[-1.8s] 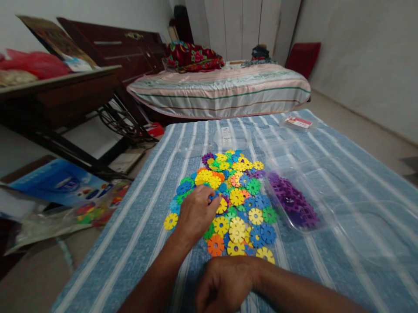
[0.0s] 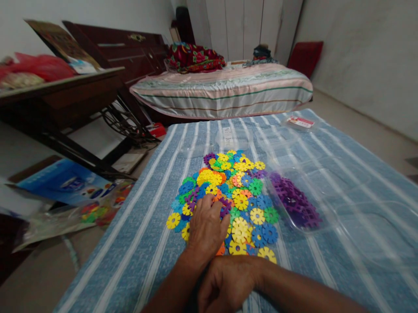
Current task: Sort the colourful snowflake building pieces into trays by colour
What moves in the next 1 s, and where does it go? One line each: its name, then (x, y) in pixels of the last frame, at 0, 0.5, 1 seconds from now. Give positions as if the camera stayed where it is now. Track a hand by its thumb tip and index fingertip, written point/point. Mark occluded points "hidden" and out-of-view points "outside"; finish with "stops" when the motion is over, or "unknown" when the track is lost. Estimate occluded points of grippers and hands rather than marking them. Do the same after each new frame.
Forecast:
purple snowflake piece: (225, 207) (220, 208) (278, 192)
left hand: (224, 214)/(223, 210) (223, 210)/(221, 214) (295, 202)/(282, 197)

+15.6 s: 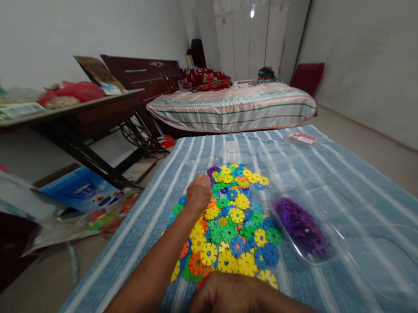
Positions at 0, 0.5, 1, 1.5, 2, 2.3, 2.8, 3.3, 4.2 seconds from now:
purple snowflake piece: (211, 178) (293, 220) hidden hidden hidden hidden hidden hidden hidden
left hand: (207, 182)/(209, 186) (290, 212)/(287, 222) (260, 208)/(262, 214) (207, 221)/(204, 212) (241, 253)/(241, 237) (228, 270)/(232, 238) (221, 233)/(225, 222) (203, 219)/(202, 211) (245, 249)/(234, 221)

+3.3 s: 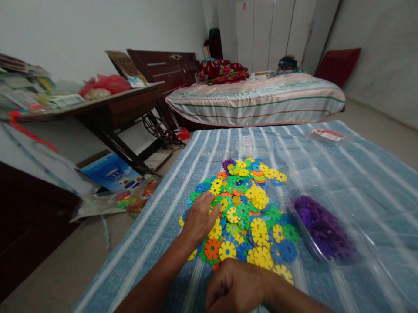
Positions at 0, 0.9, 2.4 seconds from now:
left hand: (218, 206)/(217, 199) (258, 239)/(248, 212) (237, 215)/(241, 212)

